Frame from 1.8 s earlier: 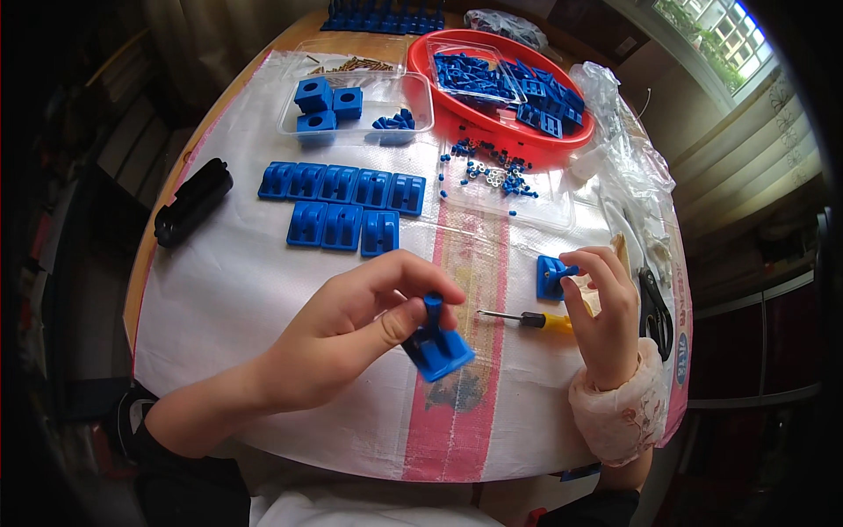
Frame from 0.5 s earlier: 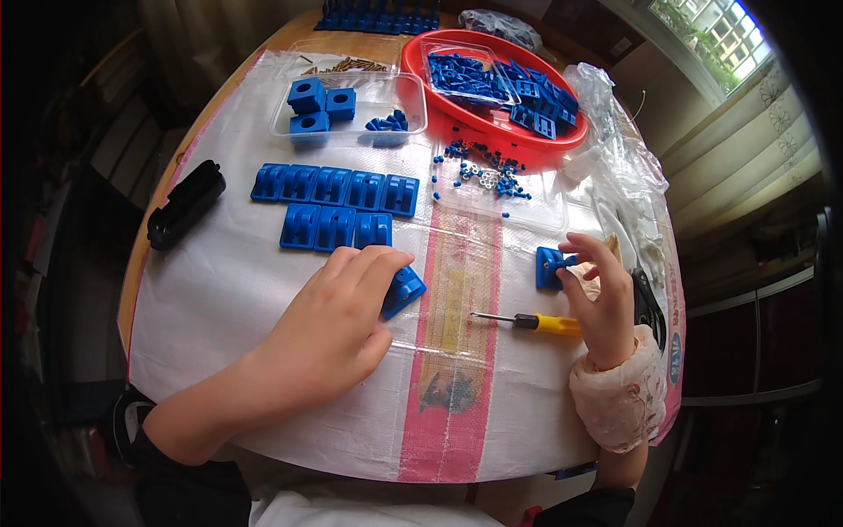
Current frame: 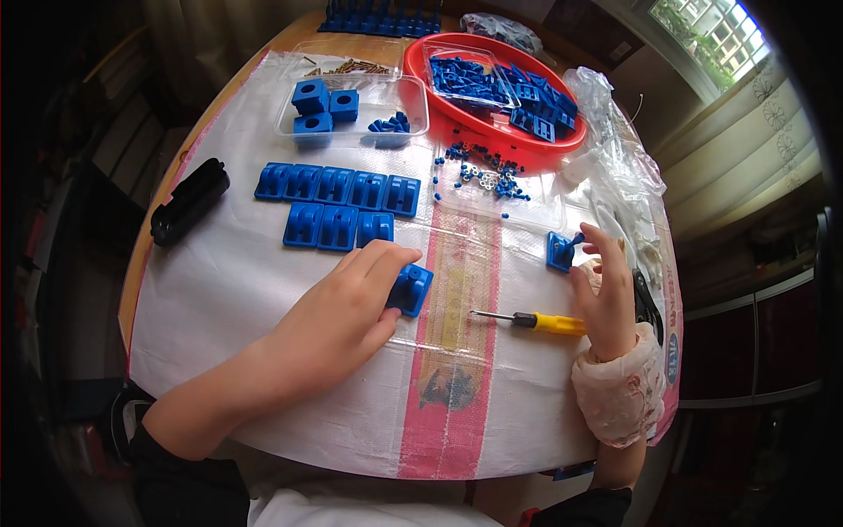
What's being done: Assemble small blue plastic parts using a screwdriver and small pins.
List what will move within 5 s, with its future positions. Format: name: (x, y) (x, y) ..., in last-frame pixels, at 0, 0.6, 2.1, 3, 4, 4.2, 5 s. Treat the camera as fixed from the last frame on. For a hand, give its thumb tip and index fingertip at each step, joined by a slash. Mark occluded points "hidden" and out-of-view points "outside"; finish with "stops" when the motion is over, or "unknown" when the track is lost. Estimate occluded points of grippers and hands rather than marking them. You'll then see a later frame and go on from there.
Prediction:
blue plastic base with lever attached: (410, 289) (440, 267) (481, 241) (473, 258) (451, 272) (449, 273) (460, 283)
left hand: (390, 311)/(415, 257) (408, 318)/(428, 276) (419, 342)/(445, 303) (420, 341)/(444, 297) (419, 334)/(444, 289) (418, 335)/(445, 297) (422, 354)/(457, 313)
right hand: (573, 273)/(584, 229) (481, 345)/(464, 308) (471, 342)/(473, 278) (473, 349)/(467, 301) (486, 337)/(469, 307) (489, 334)/(467, 300) (478, 335)/(461, 281)

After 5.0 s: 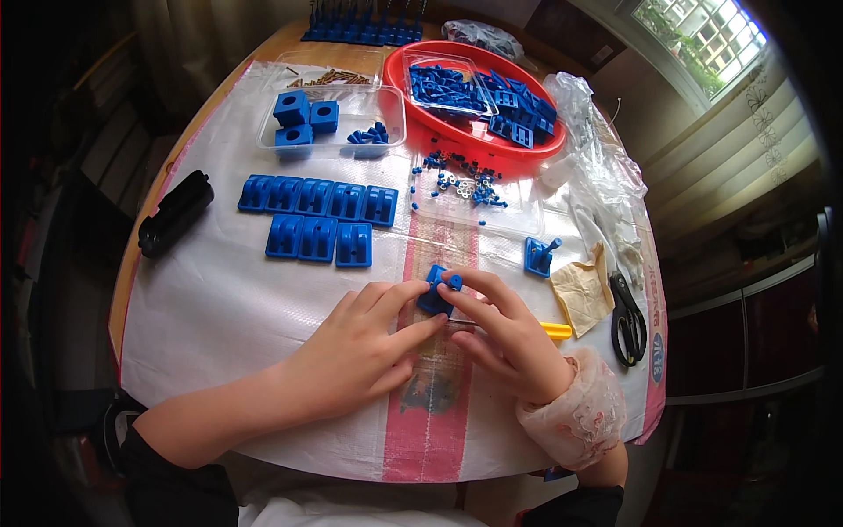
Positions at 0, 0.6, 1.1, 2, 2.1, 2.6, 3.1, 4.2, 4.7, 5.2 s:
blue plastic base with lever attached: (439, 290) (519, 242) (515, 245) (516, 246) (514, 246) (515, 254) stops
blue slotted plastic base: (353, 245) (353, 245) (353, 245) (355, 248) (361, 264) (383, 299) (389, 326) (391, 326) stops
left hand: (403, 360)/(437, 319) (410, 359)/(433, 305) (406, 351)/(423, 302) (343, 276)/(352, 240) (348, 285)/(354, 251) (372, 328)/(382, 285) (375, 348)/(402, 306) (387, 342)/(383, 310) (385, 341)/(390, 312) (381, 339)/(383, 317)
right hand: (458, 340)/(439, 288) (536, 274)/(525, 250) (539, 264)/(527, 249) (543, 248)/(532, 244) (542, 249)/(531, 245) (536, 253)/(530, 248) (534, 284)/(526, 266) (567, 314)/(561, 293) (521, 190)/(516, 185) (509, 187)/(502, 180)

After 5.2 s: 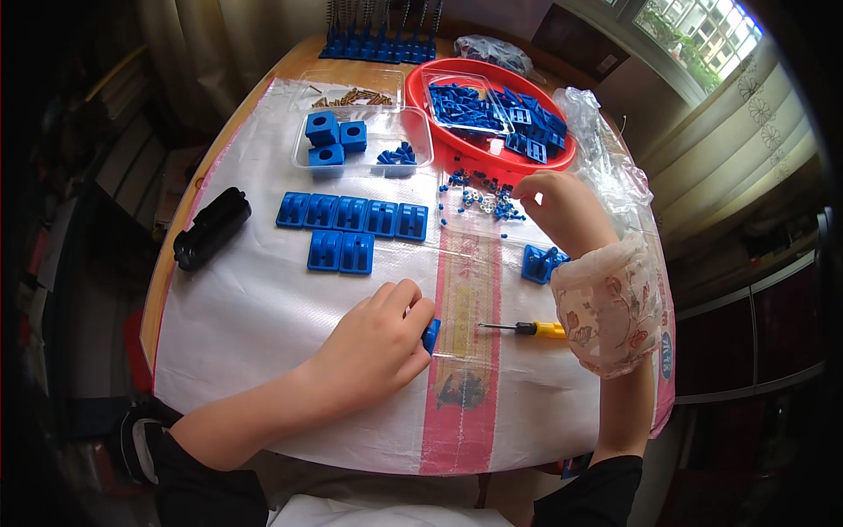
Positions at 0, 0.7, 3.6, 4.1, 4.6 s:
small blue plastic lever: hidden hidden hidden (495, 134) (538, 269)
left hand: (417, 343)/(418, 323) (443, 421)/(472, 366) unknown
right hand: (527, 201)/(520, 195) (558, 191)/(553, 186) (486, 129)/(475, 122) (501, 122)/(483, 109) (550, 273)/(540, 232)

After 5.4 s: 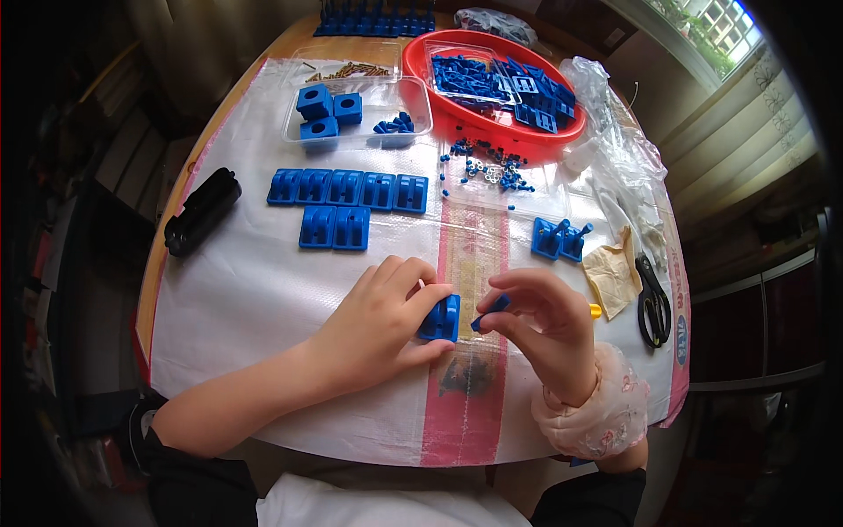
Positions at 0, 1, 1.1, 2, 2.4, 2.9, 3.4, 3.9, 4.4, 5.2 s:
blue slotted plastic base: (441, 318) (449, 333) (449, 334) (448, 330) (448, 329) (450, 328) (451, 331) (451, 332) (444, 328) (444, 291)
small blue plastic lever: (490, 312) (462, 314) (462, 314) (461, 310) (460, 309) (461, 322) (460, 323) (462, 324) (452, 316) (432, 270)
left hand: (441, 348)/(446, 290) (442, 358)/(457, 313) (441, 358)/(459, 312) (440, 354)/(458, 311) (442, 354)/(456, 310) (441, 355)/(453, 312) (440, 353)/(451, 311) (440, 355)/(453, 313) (441, 358)/(446, 308) (449, 327)/(448, 276)
right hand: (483, 322)/(489, 285) (471, 353)/(461, 319) (471, 352)/(460, 316) (472, 352)/(459, 316) (471, 346)/(456, 312) (472, 332)/(451, 304) (472, 331)/(447, 305) (473, 333)/(451, 308) (513, 311)/(490, 281) (553, 125)/(547, 120)

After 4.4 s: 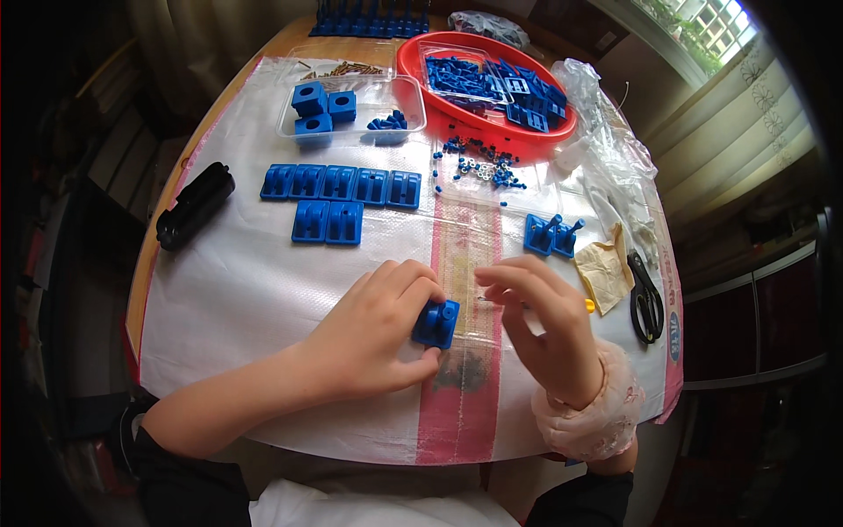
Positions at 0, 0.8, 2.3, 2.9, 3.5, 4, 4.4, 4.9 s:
blue slotted plastic base: (437, 323) (439, 285) (403, 280) (402, 285) (413, 285) (424, 278) (420, 271) (438, 294)
small blue plastic lever: (445, 311) (426, 263) (412, 245) (403, 253) (409, 257) (416, 252) (404, 244) (426, 267)
left hand: (434, 354)/(440, 303) (444, 321)/(441, 270) (401, 246)/(426, 265) (395, 259)/(418, 272) (396, 271)/(422, 269) (408, 259)/(429, 259) (404, 256)/(424, 253) (424, 281)/(436, 277)
right hand: (507, 305)/(484, 274) (545, 123)/(539, 118) (531, 242)/(520, 234) (438, 111)/(428, 113) (519, 164)/(509, 160) (535, 175)/(525, 174) (539, 170)/(529, 165) (516, 94)/(509, 92)

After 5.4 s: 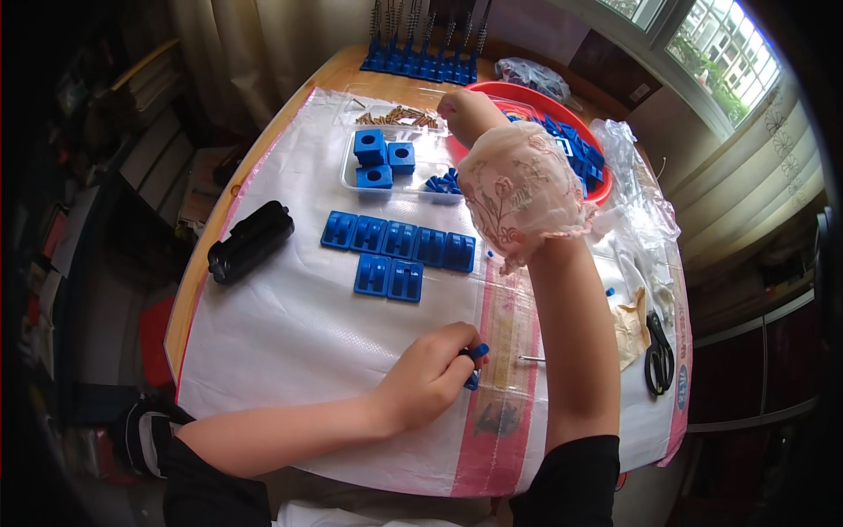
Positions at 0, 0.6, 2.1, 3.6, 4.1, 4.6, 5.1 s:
blue slotted plastic base: (472, 374) (470, 376) (475, 376) (487, 347) (500, 369) stops
small blue plastic lever: (478, 352) (475, 355) (481, 354) (476, 314) (491, 344) (495, 359) (505, 411)
small brass pin: hidden hidden hidden (533, 372) (502, 385) (504, 383) hidden
left hand: (459, 361)/(475, 359) (457, 364)/(476, 358) (464, 362)/(476, 359) (476, 323)/(494, 327) (494, 357)/(501, 351) (499, 376)/(506, 353) (494, 400)/(512, 376)
right hand: (452, 116)/(438, 114) (420, 115)/(403, 112) (417, 110)/(410, 106) (541, 404)/(539, 378) (518, 417)/(512, 390) (514, 399)/(516, 379) (498, 400)/(509, 385)

